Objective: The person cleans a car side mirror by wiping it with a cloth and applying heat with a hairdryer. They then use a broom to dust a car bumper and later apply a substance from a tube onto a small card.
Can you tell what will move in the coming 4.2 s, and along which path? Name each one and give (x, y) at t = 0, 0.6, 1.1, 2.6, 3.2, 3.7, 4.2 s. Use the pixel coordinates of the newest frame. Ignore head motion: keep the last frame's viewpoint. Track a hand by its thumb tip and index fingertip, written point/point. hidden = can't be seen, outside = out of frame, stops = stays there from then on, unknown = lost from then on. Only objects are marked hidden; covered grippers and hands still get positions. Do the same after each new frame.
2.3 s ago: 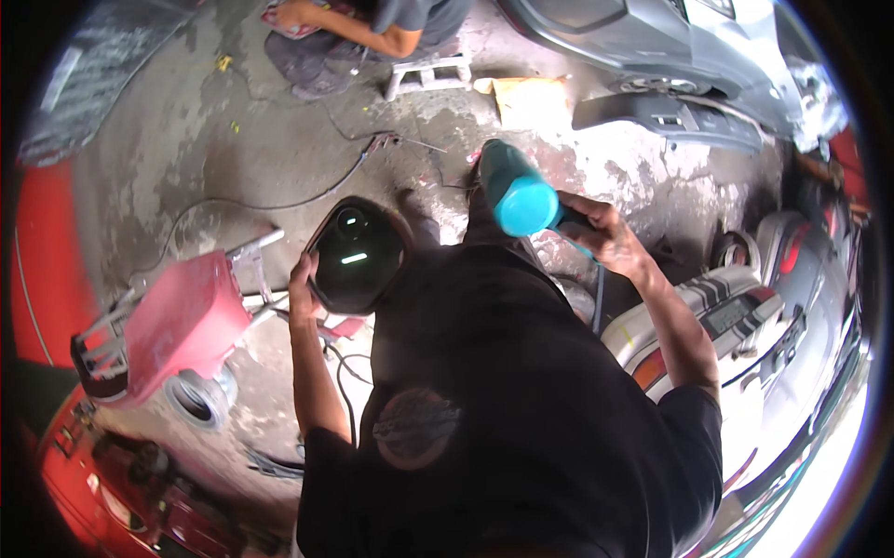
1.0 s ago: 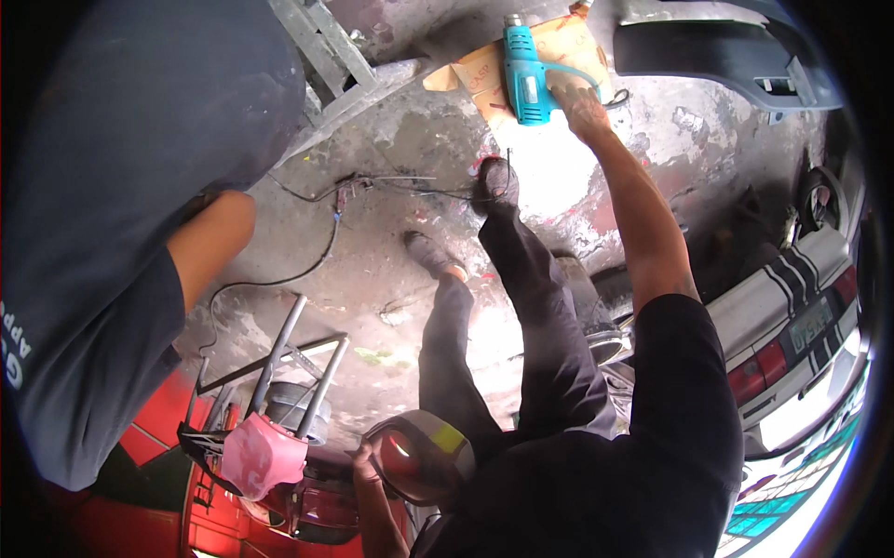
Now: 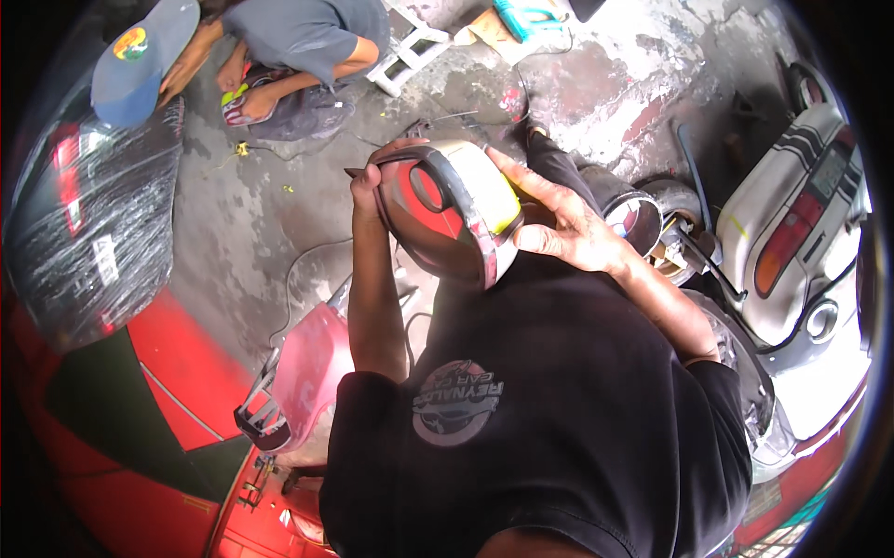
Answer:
car side mirror: (444, 212) (442, 244) (441, 244) (428, 258) (433, 266) (432, 279) (431, 277)
left hand: (366, 170)/(422, 140) (357, 194)/(412, 161) (356, 194)/(403, 166) (349, 215)/(381, 181) (354, 234)/(378, 218) (353, 256)/(375, 236) (353, 252)/(373, 247)
right hand: (518, 244)/(496, 157) (505, 270)/(485, 200) (494, 292)/(485, 201) (489, 292)/(467, 204) (505, 296)/(487, 197) (465, 246)/(461, 181) (517, 293)/(498, 217)

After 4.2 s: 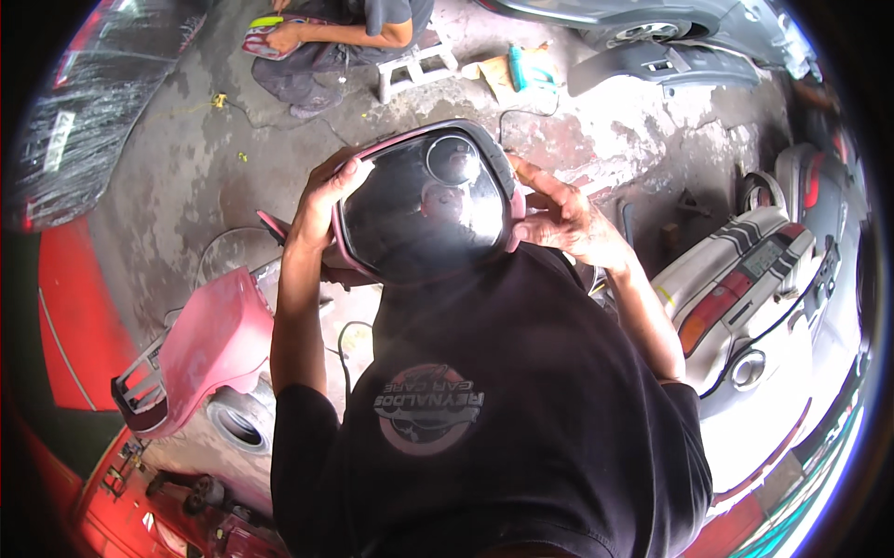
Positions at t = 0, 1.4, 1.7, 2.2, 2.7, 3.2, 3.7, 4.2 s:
car side mirror: (425, 204) (403, 194) (435, 199) (487, 206) (551, 227) (595, 251) (611, 280) (610, 308)
left hand: (352, 155)/(367, 166) (305, 169)/(315, 158) (354, 153)/(355, 147) (427, 148)/(430, 146) (515, 158)/(516, 162) (603, 185)/(594, 186) (649, 229)/(632, 235) (671, 291)/(650, 284)
right hand: (517, 230)/(508, 164) (495, 233)/(494, 168) (520, 234)/(517, 187) (567, 245)/(546, 204) (619, 285)/(601, 244) (626, 316)/(616, 280) (615, 360)/(603, 317) (621, 343)/(613, 315)

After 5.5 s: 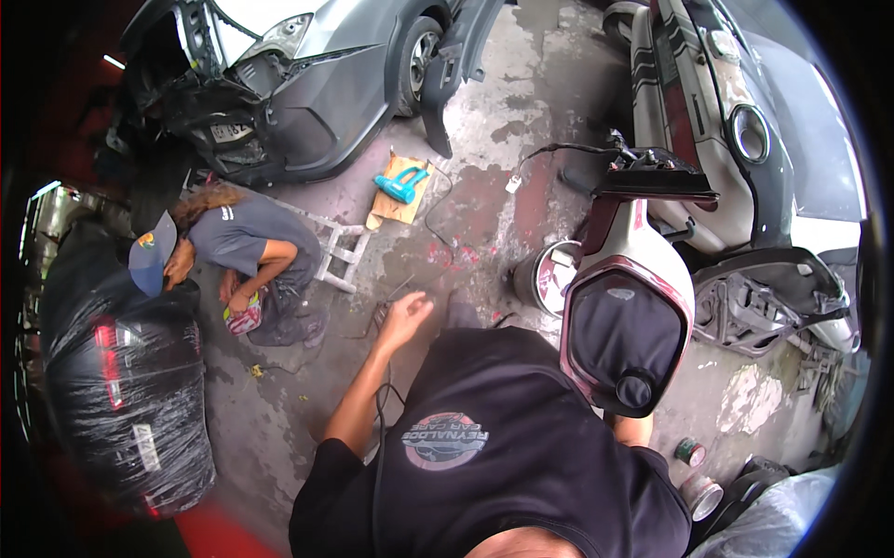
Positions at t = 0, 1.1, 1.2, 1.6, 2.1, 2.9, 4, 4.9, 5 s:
car side mirror: (627, 321) (589, 199) (575, 164) (533, 69) (544, 16) outside outside outside outside
black bumper guard with chipped paint: (726, 77) (726, 77) (726, 77) (726, 77) (726, 77) (717, 52) (699, 50) (752, 35) (752, 31)
left hand: (431, 305)/(423, 295) (518, 142)/(528, 159) (529, 98)/(548, 123) (523, 23)/(542, 44) outside outside outside outside outside
right hand: (639, 319)/(608, 319) (606, 190)/(575, 189) (588, 152)/(559, 154) (557, 42)/(538, 52) (623, 9)/outside (709, 6)/(725, 25) (713, 1)/(726, 18) unknown

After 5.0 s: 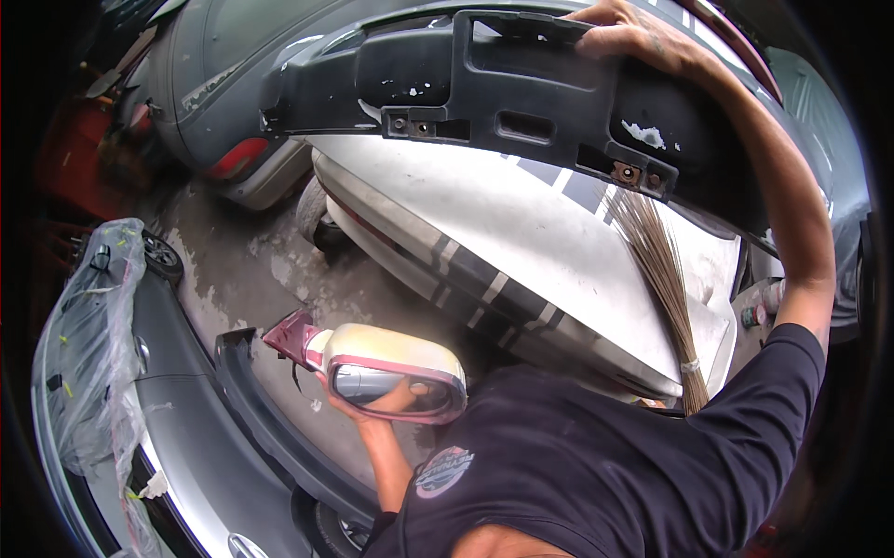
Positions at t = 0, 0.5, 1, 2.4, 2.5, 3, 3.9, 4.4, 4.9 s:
car side mirror: (390, 372) (398, 372) (387, 385) (327, 331) (333, 316) (454, 286) (705, 382) (701, 359) (694, 352)
black bumper guard with chipped paint: (531, 84) (534, 50) (555, 60) (576, 102) (565, 104) (576, 107) stops
stick broom: (662, 293) (662, 293) (662, 293) (662, 293) (662, 293) (684, 310) (755, 412) stops
left hand: (315, 375)/(341, 343) (322, 377)/(345, 344) (313, 389)/(332, 359) (277, 321)/(288, 296) (273, 305)/(287, 279) (329, 180)/(386, 160) (732, 269)/(723, 285) (729, 284)/(721, 293) (728, 288)/(712, 293)
right hand: (591, 51)/(570, 26) (601, 30)/(581, 19) (597, 76)/(577, 47) (661, 91)/(651, 81) (708, 102)/(701, 90) (677, 385)/(707, 356) (714, 442)/(714, 422) (711, 457)/(717, 435) (714, 457)/(719, 438)

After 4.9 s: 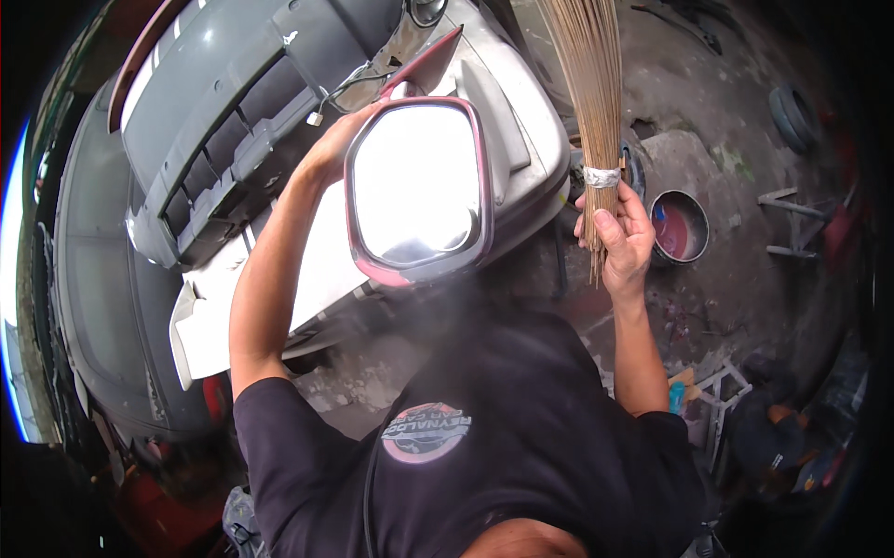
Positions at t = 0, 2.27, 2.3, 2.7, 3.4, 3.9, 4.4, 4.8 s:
car side mirror: (416, 188) (444, 176) (444, 176) (444, 176) (444, 176) (444, 176) hidden hidden
stick broom: (592, 98) hidden hidden (346, 303) hidden hidden hidden hidden
small metal spreader card: hidden hidden hidden hidden (553, 470) (552, 472) (398, 437) (356, 377)
left hand: (385, 96)/(403, 108) (424, 376)/(433, 363) (427, 369)/(437, 356) (442, 301)/(447, 277) (438, 369)/(448, 344) (481, 369)/(500, 354) (525, 359)/(535, 355) (441, 431)/(451, 423)
right hand: (601, 211)/(598, 175) (272, 221)/(272, 219) (266, 235)/(265, 233) (421, 348)/(418, 333) (538, 461)/(553, 469) (543, 469)/(552, 469) (396, 437)/(398, 433) (354, 374)/(357, 374)

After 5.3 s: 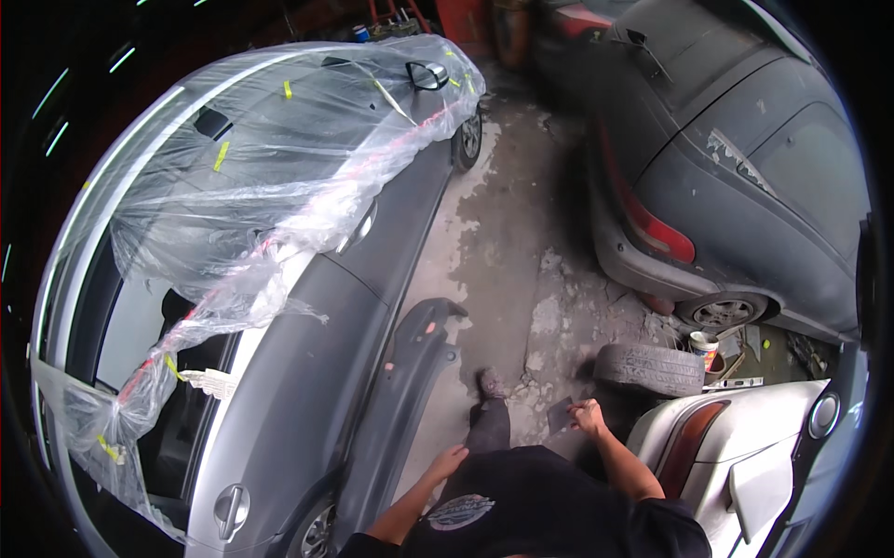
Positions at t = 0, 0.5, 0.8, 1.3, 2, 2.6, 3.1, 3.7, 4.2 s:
small metal spreader card: (562, 416) (565, 237) (557, 180) (546, 113) (538, 61) (510, 59) (492, 55) (413, 47) (400, 56)
left hand: (466, 450)/(462, 446) (497, 262)/(494, 263) (502, 214)/(498, 219) (498, 162)/(503, 174) (504, 76)/(502, 81) (480, 64)/(479, 68) (444, 57)/(443, 61) (410, 69)/(411, 73) (366, 69)/(366, 73)
right hand: (573, 412)/(567, 410) (577, 250)/(569, 241) (562, 179)/(562, 179) (551, 109)/(551, 110) (537, 59)/(537, 61) (507, 58)/(510, 62) (490, 54)/(492, 56) (411, 47)/(411, 48) (398, 57)/(397, 59)

